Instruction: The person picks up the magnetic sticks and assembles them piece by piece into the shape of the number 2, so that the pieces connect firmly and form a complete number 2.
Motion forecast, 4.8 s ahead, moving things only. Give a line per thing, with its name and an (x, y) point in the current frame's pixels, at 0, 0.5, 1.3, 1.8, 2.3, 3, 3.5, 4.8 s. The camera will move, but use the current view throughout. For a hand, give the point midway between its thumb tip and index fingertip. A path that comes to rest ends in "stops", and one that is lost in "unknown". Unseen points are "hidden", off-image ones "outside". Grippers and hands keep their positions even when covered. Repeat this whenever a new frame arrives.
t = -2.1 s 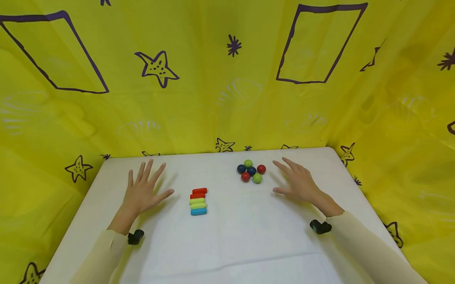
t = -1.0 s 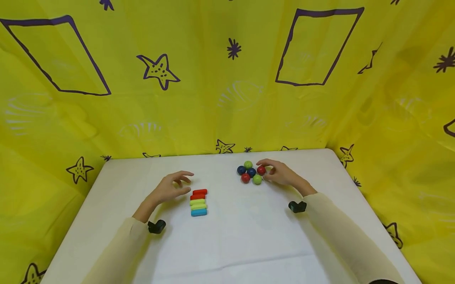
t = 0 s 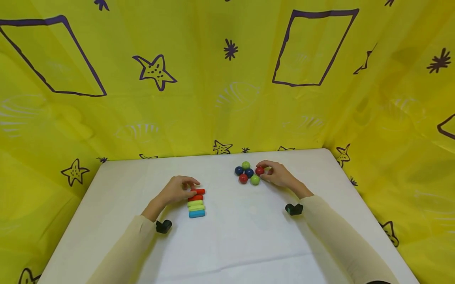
red magnetic stick: (198, 192) (197, 191) (197, 186) (200, 185) (202, 185) (211, 188) (219, 189) (228, 194)
red magnetic ball: (259, 170) (260, 170) (266, 173) (268, 178) (262, 184) (250, 192) (242, 193) (239, 193)
left hand: (201, 190) (200, 192) (200, 189) (202, 188) (204, 188) (213, 190) (221, 191) (230, 196)
right hand: (262, 172) (262, 172) (269, 174) (271, 180) (265, 186) (253, 194) (245, 195) (242, 195)

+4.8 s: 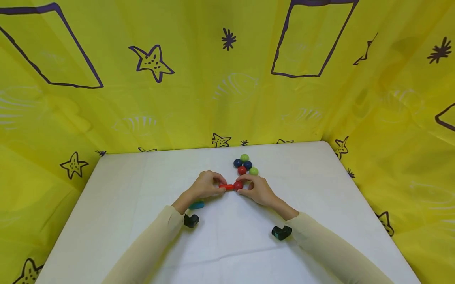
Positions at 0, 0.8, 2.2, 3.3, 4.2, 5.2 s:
dark blue magnetic ball: (237, 163) (237, 163) (239, 162) (229, 165) (214, 182) (216, 188)
left hand: (229, 189) (231, 179) (242, 164) (234, 167) (219, 184) (221, 189)

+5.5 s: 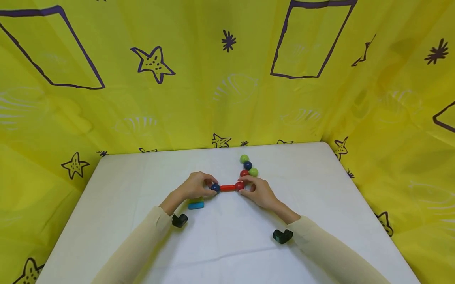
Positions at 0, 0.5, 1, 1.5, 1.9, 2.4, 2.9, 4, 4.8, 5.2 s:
red magnetic stick: (227, 188) (220, 185) (216, 180) (215, 172) (215, 169) stops
red magnetic ball: (240, 185) (232, 184) (228, 178) (225, 170) (226, 167) stops
dark blue magnetic ball: (215, 189) (208, 186) (204, 180) (203, 172) (204, 169) stops
left hand: (220, 189) (212, 187) (208, 181) (207, 173) (208, 170) stops
right hand: (241, 187) (235, 184) (231, 177) (229, 169) (229, 166) (229, 166) (228, 165) (219, 177) (198, 189) (194, 190)

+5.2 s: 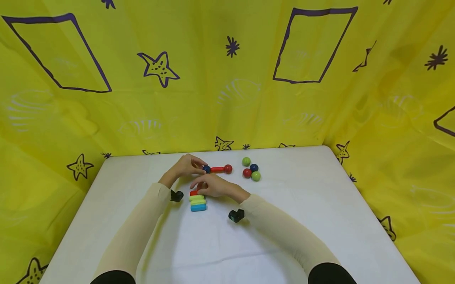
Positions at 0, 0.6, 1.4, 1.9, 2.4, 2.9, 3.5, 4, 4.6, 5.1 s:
red magnetic stick: (196, 192) (199, 190) (205, 190) (219, 185) (232, 183) (233, 182) (230, 180) stops
right hand: (197, 192) (198, 192) (205, 191) (220, 184) (233, 181) (234, 179) (231, 175) stops

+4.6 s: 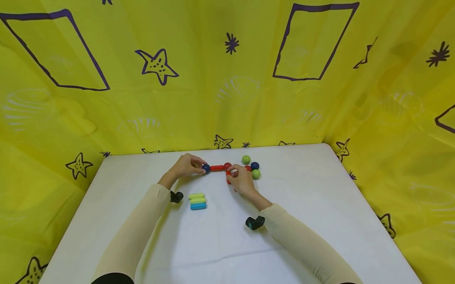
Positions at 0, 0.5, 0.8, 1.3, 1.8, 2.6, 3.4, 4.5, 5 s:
green magnetic ball: (256, 174) (256, 174) (256, 174) (256, 174) (256, 174) (256, 174) (255, 175) (250, 179) (239, 185)
right hand: (230, 175) (230, 175) (230, 175) (240, 176) (263, 173) (261, 172) (259, 176) (253, 180) (242, 185)

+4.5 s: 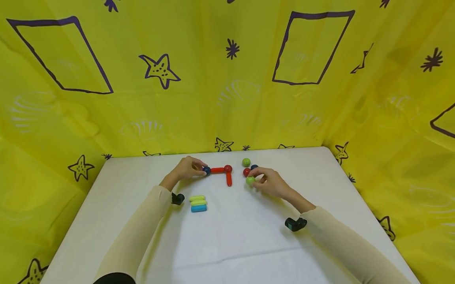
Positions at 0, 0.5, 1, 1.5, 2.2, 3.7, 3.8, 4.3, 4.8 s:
green magnetic ball: (250, 181) (240, 186) (233, 188) stops
left hand: (209, 170) (209, 170) (209, 171) (211, 166) (227, 170) (235, 182) stops
right hand: (253, 182) (242, 187) (236, 189) stops

